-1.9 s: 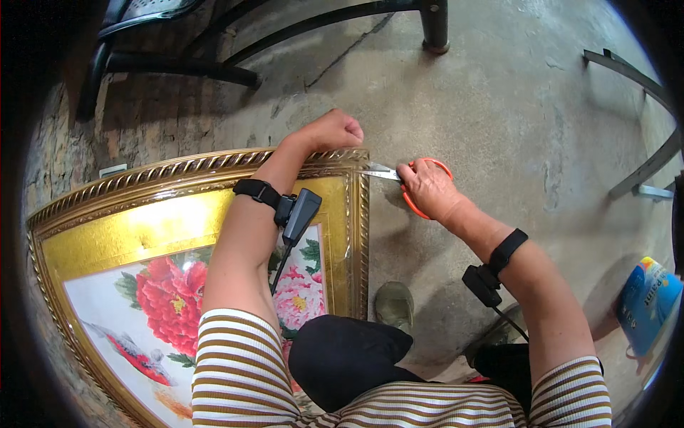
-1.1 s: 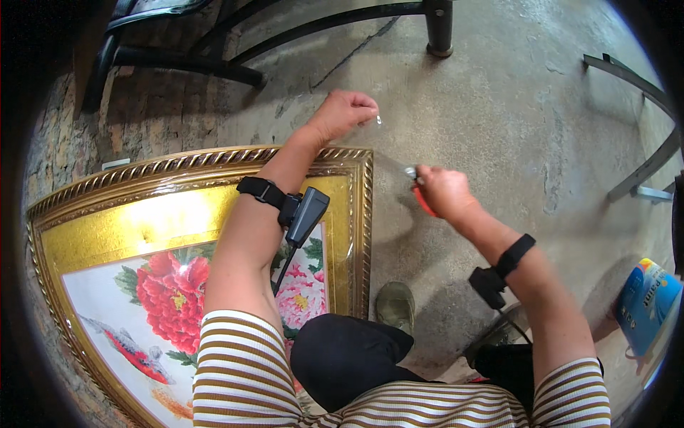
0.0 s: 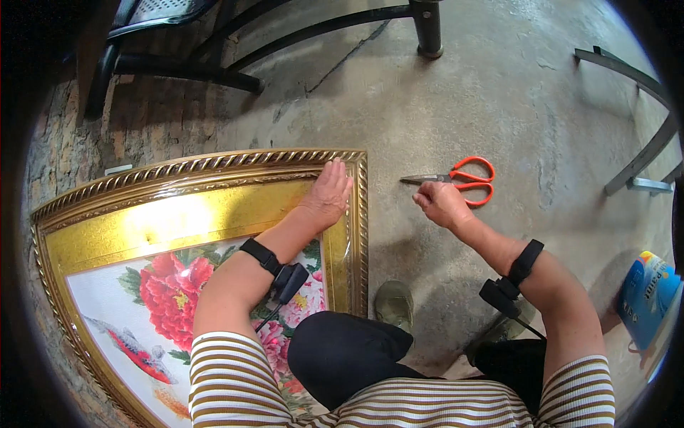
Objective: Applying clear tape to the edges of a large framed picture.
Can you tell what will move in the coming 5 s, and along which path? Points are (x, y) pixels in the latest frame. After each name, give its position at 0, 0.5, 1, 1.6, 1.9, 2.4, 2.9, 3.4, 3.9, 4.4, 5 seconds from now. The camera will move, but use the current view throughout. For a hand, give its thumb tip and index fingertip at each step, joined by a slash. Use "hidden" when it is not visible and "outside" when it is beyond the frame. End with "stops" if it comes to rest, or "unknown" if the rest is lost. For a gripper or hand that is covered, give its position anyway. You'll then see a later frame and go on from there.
small scrap of clear tape: (415, 197) (415, 203) hidden hidden hidden hidden hidden hidden hidden (620, 404) hidden
left hand: (346, 206)/(349, 178) (350, 190)/(355, 174) (321, 183)/(330, 170) (318, 179)/(326, 166) (322, 179)/(321, 178) (322, 178)/(333, 167) (333, 180)/(334, 177) (341, 181)/(346, 171) (326, 181)/(330, 166) (340, 180)/(334, 171) (345, 144)/(349, 129)
right hand: (416, 197)/(422, 197) (417, 202)/(419, 201) (377, 186)/(354, 165) (373, 180)/(356, 164) (376, 186)/(360, 172) (377, 188)/(358, 166) (370, 179)/(359, 167) (444, 165)/(444, 161) (587, 185)/(590, 186) unknown

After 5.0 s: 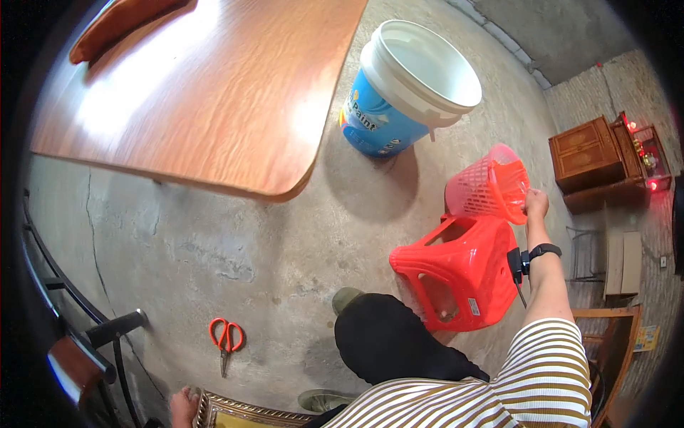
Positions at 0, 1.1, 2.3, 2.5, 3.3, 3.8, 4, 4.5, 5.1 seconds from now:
red plastic stool: (460, 272) (460, 272) (469, 270) (461, 269) (453, 270) (428, 346) (438, 350) (442, 356) (442, 356)
left hand: (197, 400)/(189, 392) (79, 289)/(72, 259) (118, 250)/(107, 212) (116, 250)/(102, 211) (144, 319)/(136, 290) unknown
right hand: (530, 190)/(526, 192) (518, 185)/(521, 189) (453, 251)/(452, 246) (437, 258)/(439, 249) (445, 278)/(441, 278) (430, 263)/(424, 261) (409, 246)/(403, 245) (352, 209)/(346, 204) (357, 274)/(346, 274)

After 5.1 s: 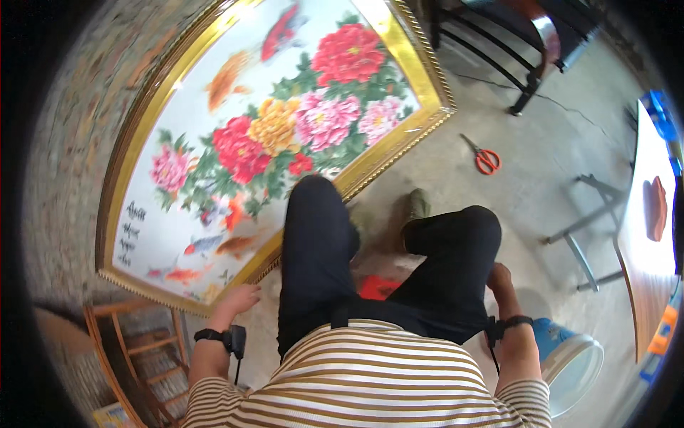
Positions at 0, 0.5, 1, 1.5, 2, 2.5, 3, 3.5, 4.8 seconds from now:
orange-handled scissors: (482, 155) (482, 155) (484, 157) (477, 180) (424, 154) (339, 211) (322, 247) (317, 261) (485, 165)
greenish roll of clear tape: (290, 260) (290, 260) (290, 260) (290, 260) (290, 260) (295, 263) (283, 265) (281, 267) (266, 252)
left hand: (259, 299)/(260, 289) (240, 266)/(240, 259) (239, 269)/(240, 267) (246, 261)/(247, 255) (279, 280)/(274, 275) (296, 261)/(291, 258) (283, 253)/(284, 255) (282, 260)/(281, 261) (263, 242)/(264, 243)
right hand: (484, 270)/(486, 263) (468, 256)/(469, 250) (497, 169)/(494, 157) (482, 190)/(484, 178) (440, 162)/(436, 153) (345, 216)/(333, 212) (321, 252)/(315, 246) (318, 264)/(321, 263) (485, 178)/(485, 163)

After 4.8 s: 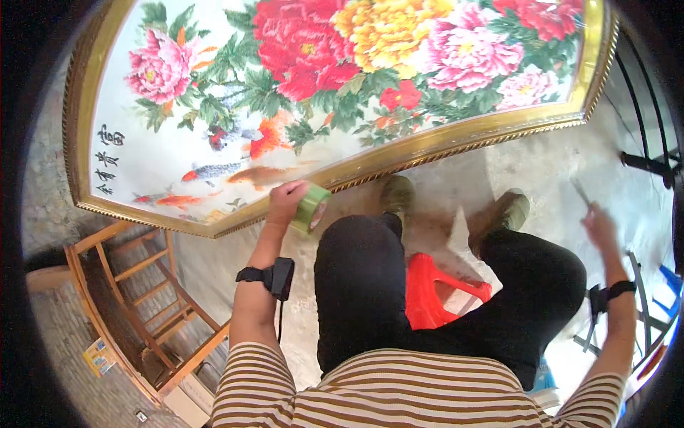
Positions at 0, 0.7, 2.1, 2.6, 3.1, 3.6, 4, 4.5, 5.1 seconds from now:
orange-handled scissors: (589, 205) (530, 276) hidden (531, 278) stops
greenish roll of clear tape: (310, 208) (499, 147) (571, 318) (554, 330) (529, 328) (522, 365) (559, 385) (592, 390) (526, 426)
left hand: (305, 187)/(305, 184) (465, 80)/(456, 71) (595, 289)/(594, 268) (581, 290)/(581, 272) (548, 291)/(551, 275) (525, 348)/(546, 259) (512, 375)/(544, 329) outside/(603, 393) (484, 427)/(510, 355)
right hand: (585, 221)/(592, 207) (520, 291)/(527, 284) (608, 320)/(612, 291) (592, 306)/(600, 296) (569, 294)/(577, 280) (553, 329)/(557, 324) (607, 370)/(611, 358) unknown

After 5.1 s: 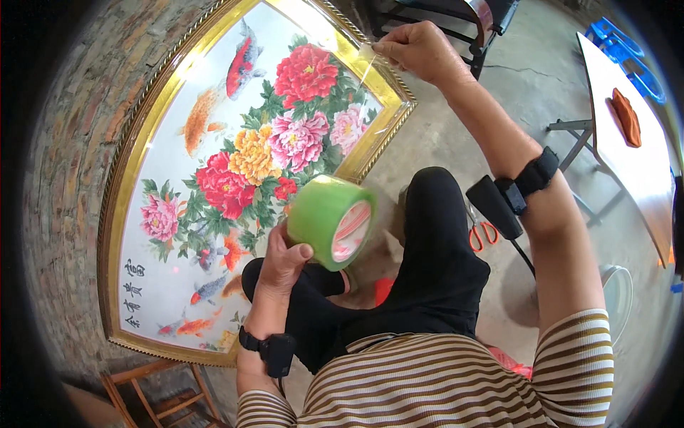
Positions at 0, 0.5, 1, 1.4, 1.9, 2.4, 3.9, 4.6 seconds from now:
greenish roll of clear tape: (331, 221) (312, 264) (314, 246) (331, 220) (339, 202) stops
left hand: (313, 248)/(322, 219) (309, 266)/(305, 255) (321, 239)/(317, 226) (336, 209)/(331, 207) (341, 190)/(334, 190) stops
right hand: (376, 49)/(382, 50) (441, 45)/(446, 49) (432, 93)/(435, 98) (418, 113)/(417, 112) (418, 112)/(420, 109) (413, 110)/(415, 106) (411, 111)/(420, 105) (399, 103)/(409, 101)

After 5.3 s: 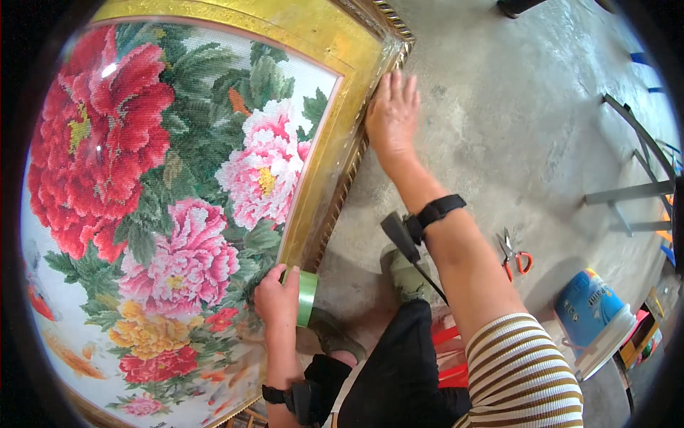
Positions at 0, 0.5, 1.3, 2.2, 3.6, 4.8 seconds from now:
greenish roll of clear tape: (303, 297) (301, 298) (302, 297) (310, 297) (304, 298) (340, 305)
left hand: (295, 270)/(282, 269) (295, 270)/(281, 268) (296, 267)/(284, 263) (303, 269)/(292, 265) (297, 269)/(287, 266) (330, 283)/(329, 281)
right hand: (380, 98)/(390, 75) (371, 136)/(369, 118) (344, 184)/(341, 176) (340, 191)/(332, 199) (332, 190)/(339, 204) (336, 195)/(335, 199)

